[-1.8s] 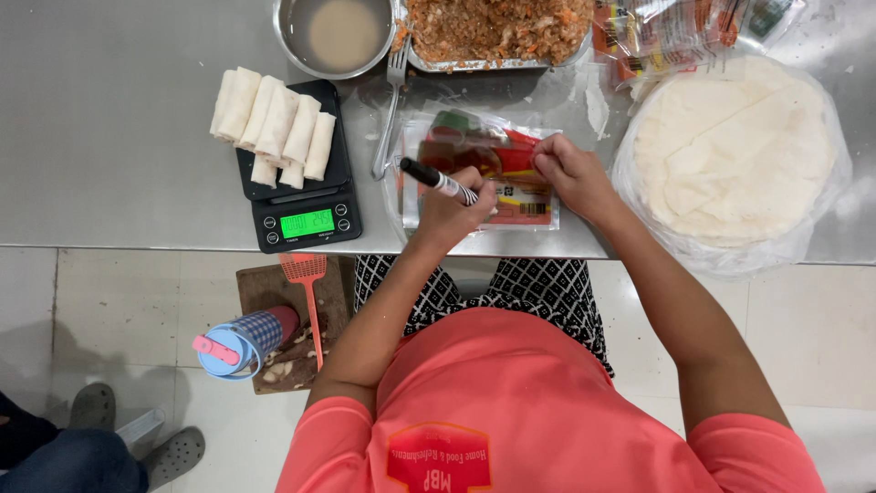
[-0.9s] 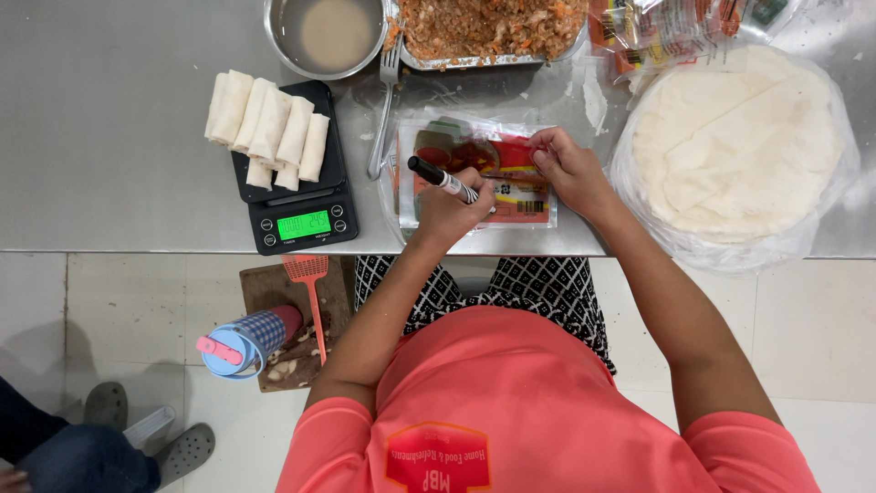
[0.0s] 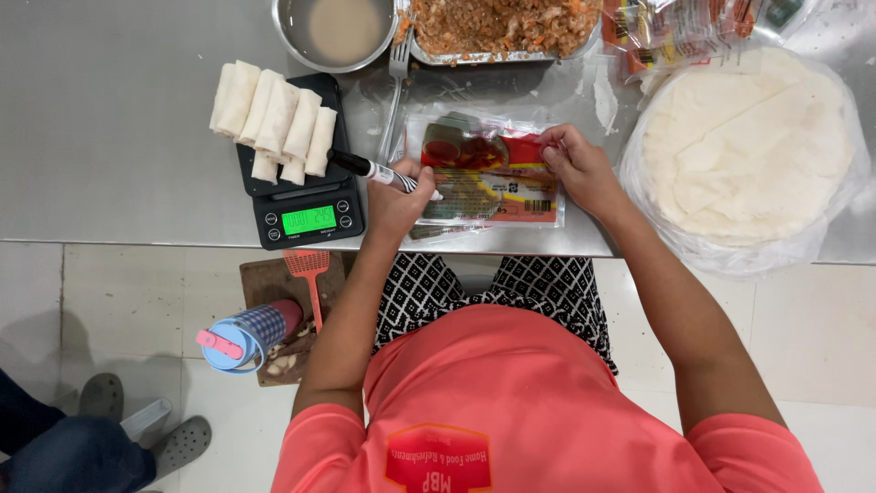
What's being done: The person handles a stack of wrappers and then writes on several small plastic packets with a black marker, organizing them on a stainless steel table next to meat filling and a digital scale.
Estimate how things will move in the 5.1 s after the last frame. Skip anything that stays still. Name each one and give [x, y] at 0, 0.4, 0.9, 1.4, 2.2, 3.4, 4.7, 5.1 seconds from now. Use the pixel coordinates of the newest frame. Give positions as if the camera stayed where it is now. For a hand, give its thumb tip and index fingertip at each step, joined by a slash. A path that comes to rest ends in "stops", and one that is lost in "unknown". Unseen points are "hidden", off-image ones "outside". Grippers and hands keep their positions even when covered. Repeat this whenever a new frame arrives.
black marker with striped white barrel: [382, 174] [379, 172] [396, 181] [396, 180] [441, 193] [451, 172] [388, 170] [392, 172]
left hand: [430, 172]/[426, 186] [430, 169]/[428, 184] [438, 177]/[432, 192] [441, 188]/[434, 201] [504, 196]/[490, 214] [492, 178]/[484, 189] [428, 166]/[426, 182] [435, 172]/[430, 186]
right hand: [547, 149]/[541, 139] [548, 148]/[540, 138] [547, 148]/[540, 140] [541, 186]/[533, 188] [550, 152]/[541, 146] [550, 146]/[544, 142] stops

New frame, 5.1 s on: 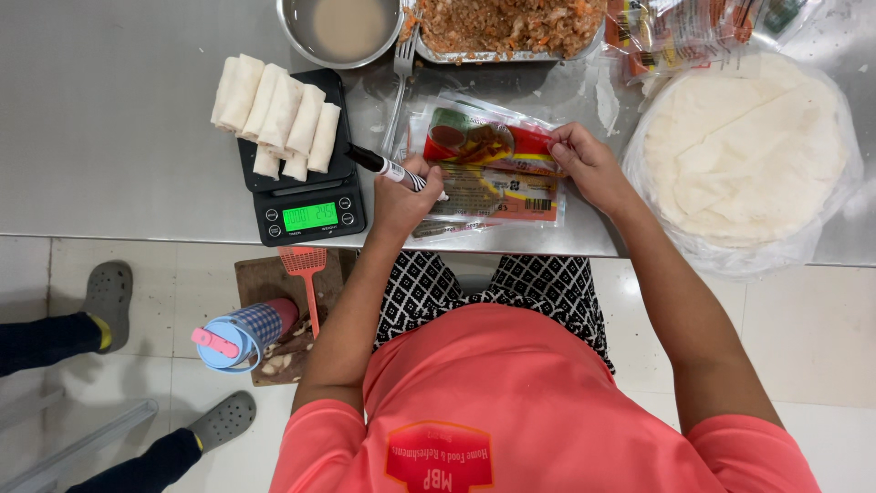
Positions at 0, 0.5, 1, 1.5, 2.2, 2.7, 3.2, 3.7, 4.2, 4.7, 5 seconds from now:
black marker with striped white barrel: [394, 171] [398, 175] [402, 200] [462, 172] [463, 172] [381, 158] [388, 165] [393, 166] [393, 169] [394, 170] [373, 163]
left hand: [437, 171]/[431, 185] [442, 180]/[433, 192] [476, 198]/[463, 212] [499, 177]/[486, 192] [503, 178]/[491, 186] [437, 153]/[436, 170] [434, 163]/[430, 177] [439, 169]/[432, 180] [437, 169]/[431, 183] [443, 179]/[434, 189] [435, 173]/[430, 188]
right hand: [553, 144]/[548, 141] [546, 186]/[540, 187] [543, 174]/[538, 168] [552, 156]/[544, 143] [551, 156]/[543, 146] [552, 157]/[544, 147] [551, 156]/[544, 147] [552, 155]/[545, 145] [553, 156]/[545, 147] [540, 187]/[538, 187] [538, 208]/[533, 190]

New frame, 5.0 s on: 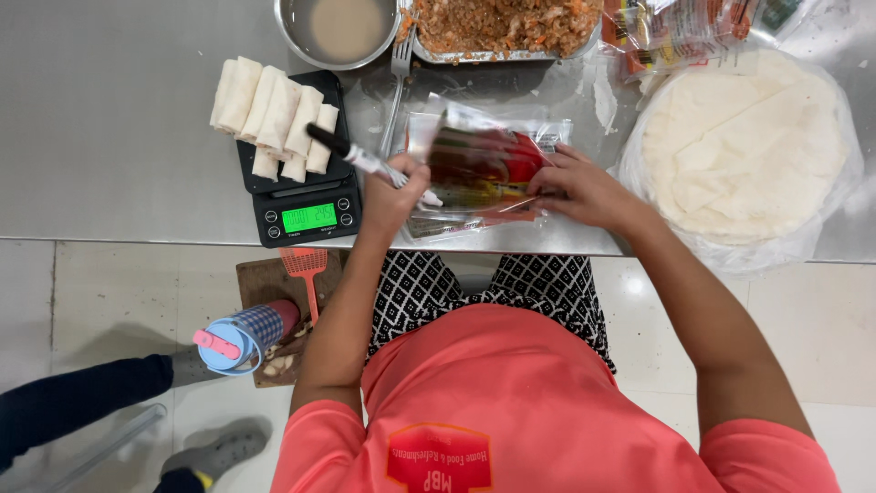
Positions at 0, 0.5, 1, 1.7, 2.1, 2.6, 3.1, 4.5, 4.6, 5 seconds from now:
black marker with striped white barrel: [370, 163] [423, 165] [430, 172] [435, 169] [356, 158] [372, 156] [378, 162] [356, 181] [367, 194] [388, 204]
left hand: [431, 172]/[427, 187] [469, 176]/[460, 188] [471, 178]/[459, 192] [477, 180]/[466, 189] [406, 156]/[403, 171] [410, 159]/[404, 172] [421, 165]/[416, 178] [412, 181]/[407, 199] [427, 191]/[421, 212] [428, 201]/[422, 215]
right hand: [535, 206]/[530, 188] [552, 158]/[541, 149] [548, 163]/[536, 152] [550, 160]/[539, 151] [548, 160]/[535, 151] [550, 157]/[537, 148] [550, 157]/[538, 148] [527, 202]/[524, 189] [531, 184]/[529, 176] [546, 156]/[536, 153]

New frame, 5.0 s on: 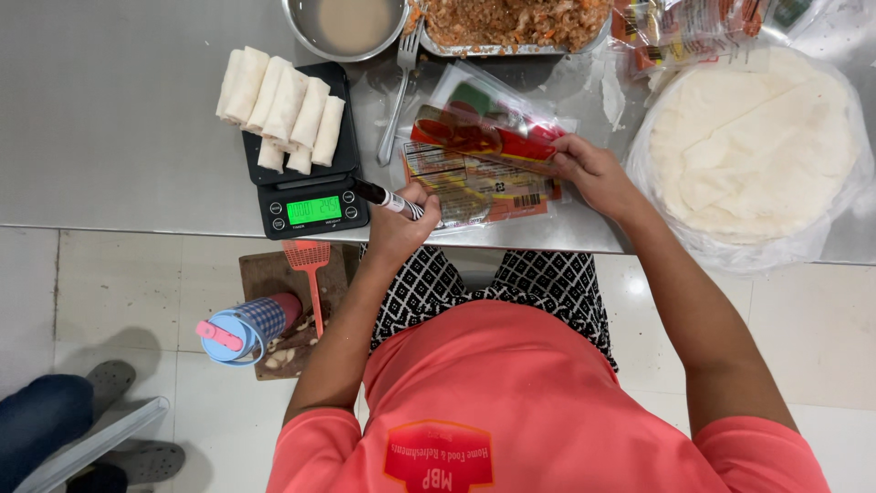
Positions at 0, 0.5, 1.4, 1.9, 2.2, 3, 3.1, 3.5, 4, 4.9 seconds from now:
black marker with striped white barrel: [394, 203] [375, 185] [385, 188] [409, 189] [447, 177] [449, 178] [453, 182] [429, 183] [464, 162] [466, 165]
stack of red printed plastic packets: [485, 153] [485, 153] [484, 153] [485, 153] [489, 150] [497, 161] [496, 162] [495, 158] [492, 137] [492, 136]
left hand: [435, 199]/[429, 214] [423, 180]/[423, 195] [428, 187]/[424, 200] [457, 185]/[452, 205] [485, 186]/[474, 201] [491, 185]/[480, 194] [493, 182]/[483, 194] [486, 182]/[482, 198] [501, 168]/[490, 183] [509, 169]/[496, 178]
right hand: [554, 157]/[545, 153] [558, 155]/[548, 154] [556, 154]/[547, 155] [557, 157]/[548, 156] [556, 158]/[546, 152] [546, 218]/[533, 187] [546, 223]/[531, 187] [540, 197]/[538, 187] [560, 150]/[552, 144] [561, 148]/[551, 146]

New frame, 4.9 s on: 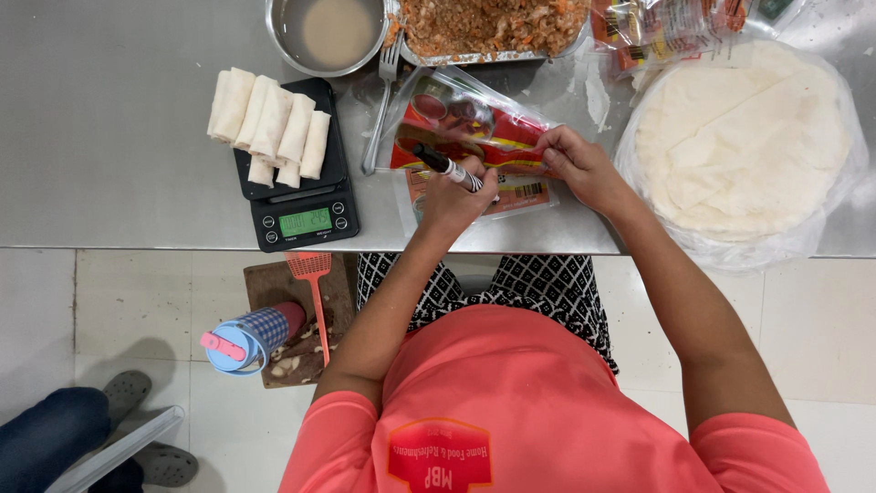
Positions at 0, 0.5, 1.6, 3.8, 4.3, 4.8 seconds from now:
black marker with striped white barrel: [453, 171] [377, 169] [379, 188] [346, 217] [366, 203] [380, 194]
stack of red printed plastic packets: [478, 141] [474, 149] [471, 149] hidden outside outside
left hand: [495, 173]/[484, 182] [434, 170]/[431, 184] [424, 181]/[422, 195] [421, 203]/[418, 224] [430, 196]/[423, 213] [442, 191]/[430, 210]

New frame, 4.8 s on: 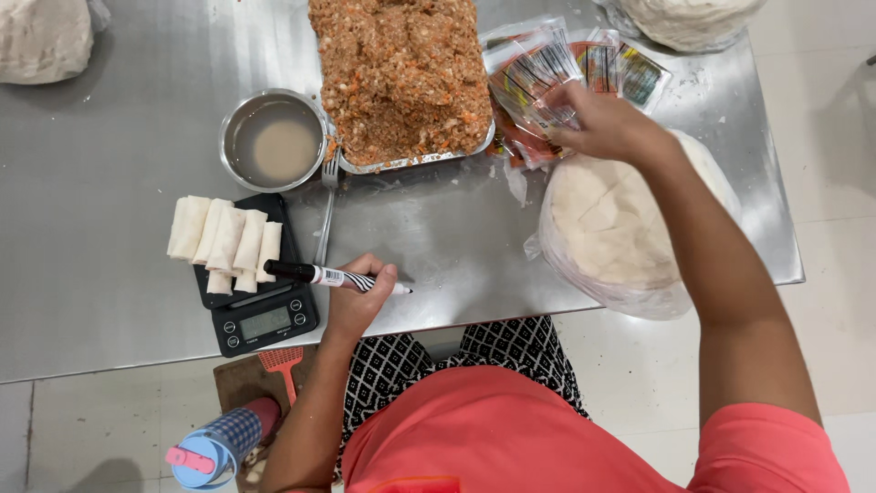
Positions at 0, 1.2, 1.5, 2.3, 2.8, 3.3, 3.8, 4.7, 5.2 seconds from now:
black marker with striped white barrel: [335, 278] [330, 274] [322, 277] [275, 298] [272, 282] [336, 285] [320, 286] [347, 273] [356, 275]
stack of red printed plastic packets: [531, 89] [534, 121] stops
stack of red printed plastic packets: [597, 68] [597, 68] [597, 68] [541, 210] [431, 269] [443, 263] [447, 261] stops
clear packet with dark printed label: [639, 78] [630, 68] [642, 78] [637, 110] stops
left hand: [392, 268]/[383, 286] [385, 263]/[375, 283] [379, 265]/[375, 282] [341, 275]/[343, 293] [340, 260]/[342, 277] [393, 267]/[392, 277] [366, 259]/[371, 267] [390, 261]/[384, 280] [394, 263]/[387, 282]
right hand: [543, 141]/[538, 110] [639, 87]/[643, 85] [674, 62]/[676, 68] [570, 222]/[579, 228] [417, 270]/[411, 259] [436, 269]/[417, 251] stops

